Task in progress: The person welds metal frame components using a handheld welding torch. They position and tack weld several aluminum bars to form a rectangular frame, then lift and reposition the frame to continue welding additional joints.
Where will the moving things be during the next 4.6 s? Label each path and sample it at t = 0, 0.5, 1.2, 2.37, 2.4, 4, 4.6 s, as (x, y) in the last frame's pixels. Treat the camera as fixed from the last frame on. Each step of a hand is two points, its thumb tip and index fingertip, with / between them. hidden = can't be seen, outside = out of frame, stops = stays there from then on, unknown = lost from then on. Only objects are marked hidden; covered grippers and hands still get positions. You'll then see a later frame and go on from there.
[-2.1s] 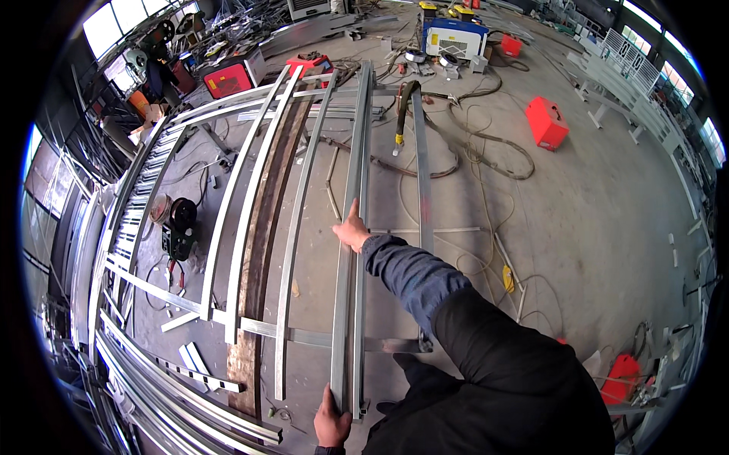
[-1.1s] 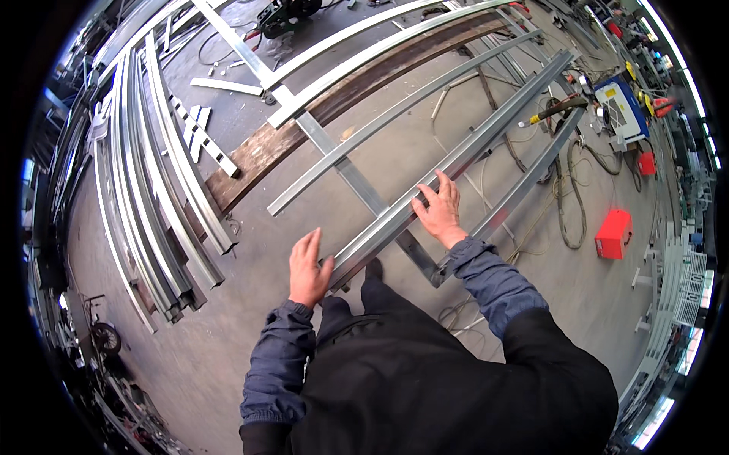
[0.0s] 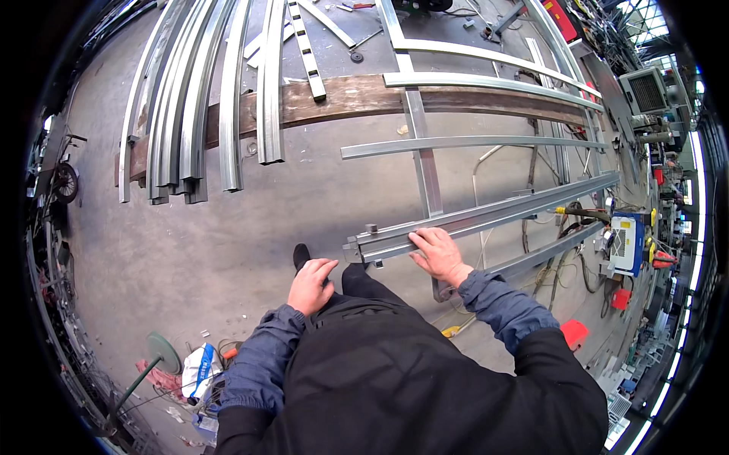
long galvanized channel rail: (484, 216) (494, 215) (496, 217) (486, 217) (485, 218) (556, 214) (553, 179)
left hand: (330, 283)/(336, 262) (338, 280)/(344, 260) (333, 286)/(334, 267) (355, 266)/(353, 240) (355, 266)/(353, 241) (434, 246)/(446, 209) (429, 230)/(427, 202)
right hand: (416, 253)/(413, 236) (416, 260)/(410, 235) (444, 245)/(446, 224) (481, 220)/(474, 230) (480, 220)/(474, 230) (460, 333)/(461, 324) (511, 345)/(506, 344)

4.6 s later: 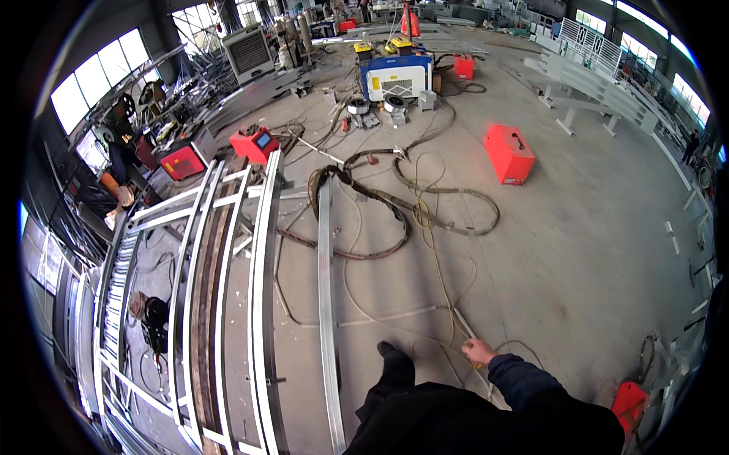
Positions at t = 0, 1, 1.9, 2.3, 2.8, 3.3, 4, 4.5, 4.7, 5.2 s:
long galvanized channel rail: (261, 296) (263, 235) (272, 213) (269, 198) (267, 191) (268, 192) (267, 189) (272, 203) stops
left hand: outside (279, 232)/(262, 223) (278, 205)/(261, 204) (278, 211)/(262, 208) stops
right hand: (461, 347)/(464, 346) (426, 200)/(429, 202) (280, 149)/(282, 152) (276, 154)/(275, 158) (278, 157)/(279, 159) (279, 157)/(277, 159) (278, 154)/(273, 157) (278, 151)/(278, 156) (272, 168)/(270, 174) (265, 172)/(262, 174)

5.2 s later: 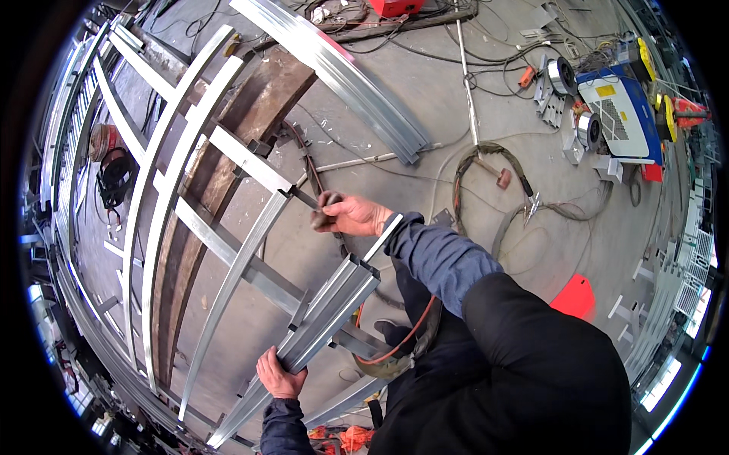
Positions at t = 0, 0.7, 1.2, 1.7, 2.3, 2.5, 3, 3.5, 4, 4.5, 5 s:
T-shaped steel hammer: (321, 209) (423, 244) (393, 236) (391, 233) (422, 254) (440, 293) (446, 356) (397, 349) (364, 303) (378, 279) (410, 223)
left hand: (299, 363)/(274, 347) (299, 359)/(270, 342) (297, 359)/(270, 342) (298, 358)/(270, 342) (299, 359)/(273, 343) (300, 358)/(288, 343) stops
right hand: (326, 210)/(317, 202) (411, 233)/(409, 229) (379, 229)/(378, 228) (374, 226)/(377, 227) (410, 266)/(409, 244) (434, 314)/(435, 287) (444, 377)/(455, 333) (384, 363)/(381, 337) (383, 305)/(362, 282) (396, 289)/(387, 257) (418, 241)/(415, 218)

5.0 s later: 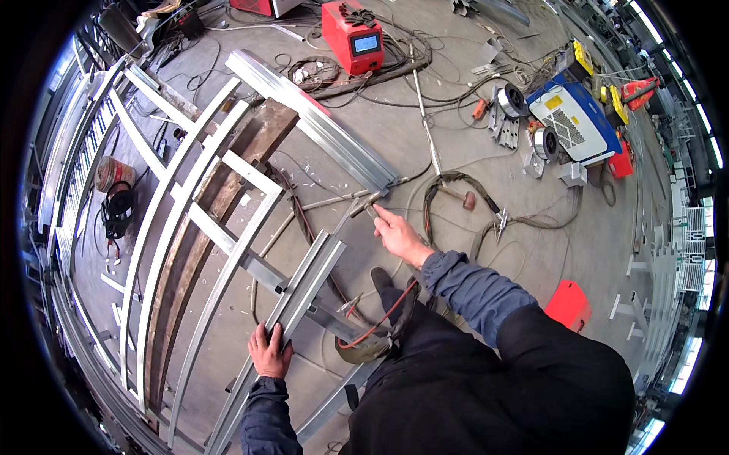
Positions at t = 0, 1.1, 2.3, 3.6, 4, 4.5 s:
long galvanized channel rail: (279, 323) (276, 326) (275, 327) (278, 332) (281, 335) (285, 338)
T-shaped steel hammer: (367, 204) (351, 225) (355, 220) (354, 228) (382, 177) (362, 154)
right hand: (376, 221)/(374, 207) (368, 235)/(359, 223) (373, 230)/(364, 218) (374, 234)/(366, 222) (375, 191)/(377, 195) (356, 160)/(348, 152)

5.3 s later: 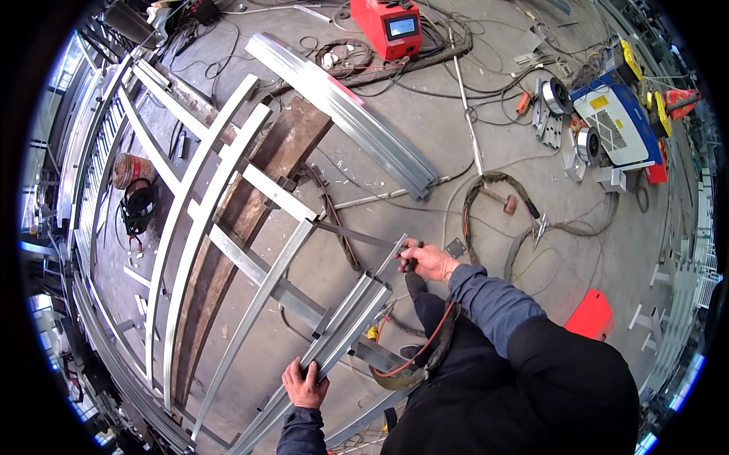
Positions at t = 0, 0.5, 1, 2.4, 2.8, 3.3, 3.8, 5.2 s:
long galvanized channel rail: (318, 356) (322, 358) (317, 343) (258, 373) stops
T-shaped steel hammer: (408, 255) (330, 237) (328, 207) hidden hidden hidden hidden hidden
handheld welding torch with yellow collar: (375, 330) (375, 330) hidden outside outside outside outside outside
left hand: (324, 378)/(313, 362) (323, 378)/(313, 362) (326, 377)/(315, 357) outside outside outside outside outside
right hand: (404, 253)/(395, 244) (346, 244)/(326, 234) (397, 270)/(391, 264) outside outside outside outside outside

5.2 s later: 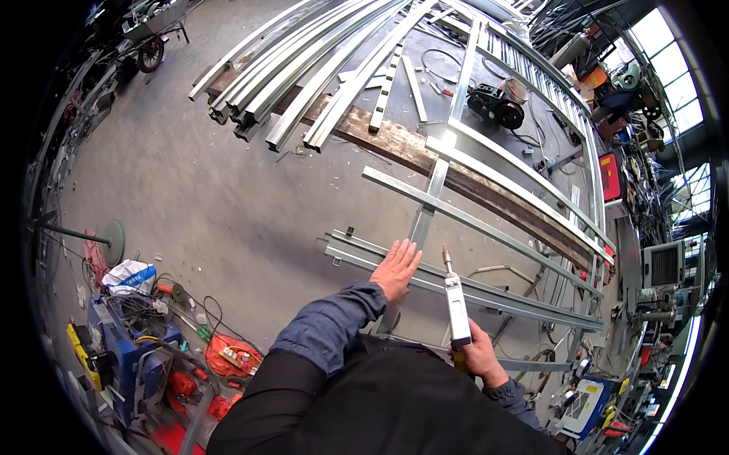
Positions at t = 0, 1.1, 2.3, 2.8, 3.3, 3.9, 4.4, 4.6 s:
long galvanized channel rail: (469, 292) (465, 298) (463, 297) (462, 298) (461, 298) (459, 301) (438, 308) (426, 310)
handheld welding torch with yellow collar: (457, 309) (376, 292) (375, 295) (376, 296) (379, 298) (382, 301) (431, 248) (412, 239)
left hand: (407, 285)/(418, 252) (419, 290)/(416, 264) (419, 290)/(415, 265) (419, 290)/(416, 265) (419, 290)/(416, 264) (418, 290)/(415, 264) (422, 290)/(414, 274) (426, 282)/(419, 268)
right hand: (455, 337)/(454, 316) (394, 312)/(391, 297) (393, 314)/(391, 299) (396, 315)/(394, 299) (398, 317)/(396, 300) (401, 320)/(397, 299) (455, 258)/(448, 276) (431, 245)/(427, 262)

